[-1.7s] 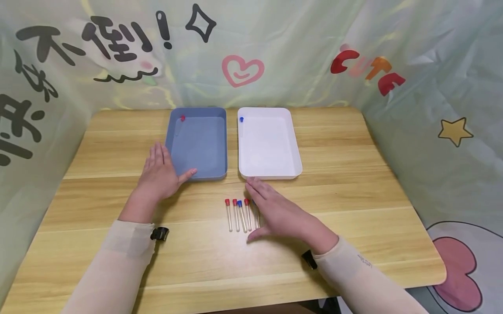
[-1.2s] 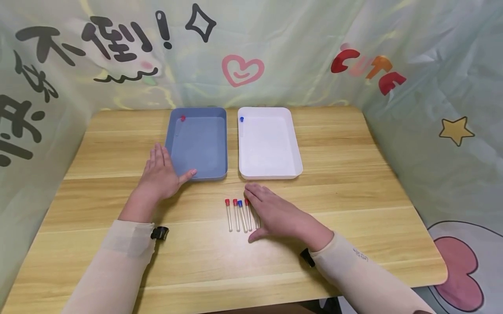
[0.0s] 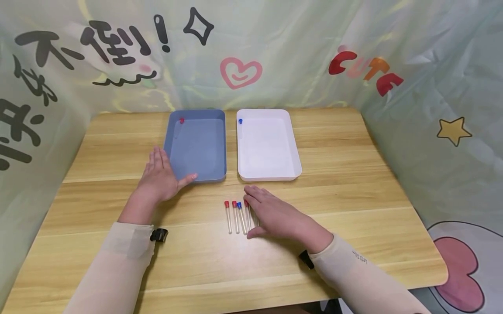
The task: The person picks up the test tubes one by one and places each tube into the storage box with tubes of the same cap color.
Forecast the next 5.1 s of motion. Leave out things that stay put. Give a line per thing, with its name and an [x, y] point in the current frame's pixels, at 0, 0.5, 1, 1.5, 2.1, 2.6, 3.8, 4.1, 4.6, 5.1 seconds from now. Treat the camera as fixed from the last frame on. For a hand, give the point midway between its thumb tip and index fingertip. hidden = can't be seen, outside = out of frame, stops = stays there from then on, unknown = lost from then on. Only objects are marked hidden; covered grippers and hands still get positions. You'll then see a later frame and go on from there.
red-capped test tube: [248, 215] [248, 215] [248, 212] [248, 207] [246, 199] [244, 193] [238, 182] [235, 178] [229, 175] [224, 172]
right hand: [250, 217] [250, 217] [250, 213] [249, 208] [248, 200] [245, 193] [238, 182] [236, 177] [230, 173] [225, 170]

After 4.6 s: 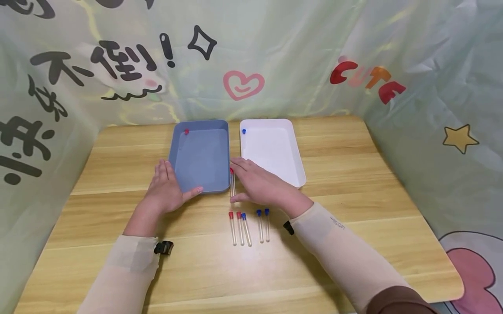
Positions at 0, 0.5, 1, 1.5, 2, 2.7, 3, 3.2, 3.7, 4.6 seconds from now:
red-capped test tube: [233, 184] [227, 181] [222, 178] [217, 175] [215, 173] [207, 173] [204, 173] [204, 174] [204, 175] hidden

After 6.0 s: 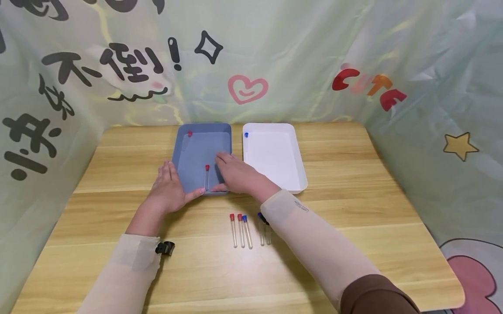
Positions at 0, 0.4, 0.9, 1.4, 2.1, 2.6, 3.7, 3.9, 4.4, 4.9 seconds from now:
right hand: [216, 174] [222, 174] [226, 179] [234, 189] [238, 205] [239, 214] [242, 232] [242, 232] unknown

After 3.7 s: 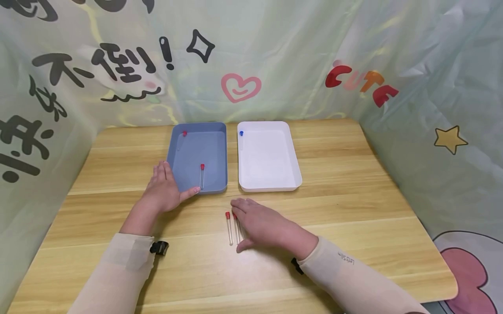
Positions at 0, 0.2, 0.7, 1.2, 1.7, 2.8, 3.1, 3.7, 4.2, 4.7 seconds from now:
red-capped test tube: [237, 229] [237, 229] [237, 228] [237, 227] [237, 223] [230, 212] [229, 209] [229, 199] [224, 192] [218, 186]

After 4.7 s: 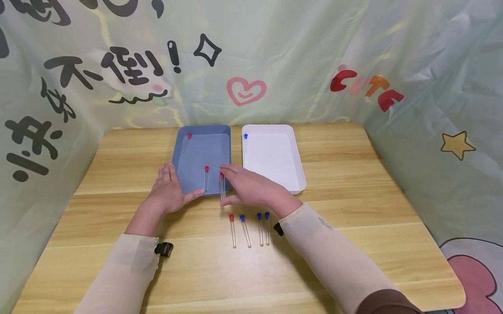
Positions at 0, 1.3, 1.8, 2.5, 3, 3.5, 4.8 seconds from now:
red-capped test tube: [222, 188] [214, 176] stops
right hand: [223, 187] [214, 175] stops

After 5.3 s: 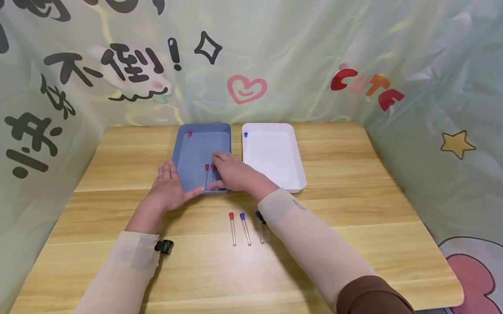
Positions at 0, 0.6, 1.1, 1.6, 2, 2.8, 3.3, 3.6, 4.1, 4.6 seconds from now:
right hand: [213, 172] [219, 181] [229, 195] [232, 216] [235, 230] [234, 232] [235, 231] [234, 231] [234, 228] [233, 220]

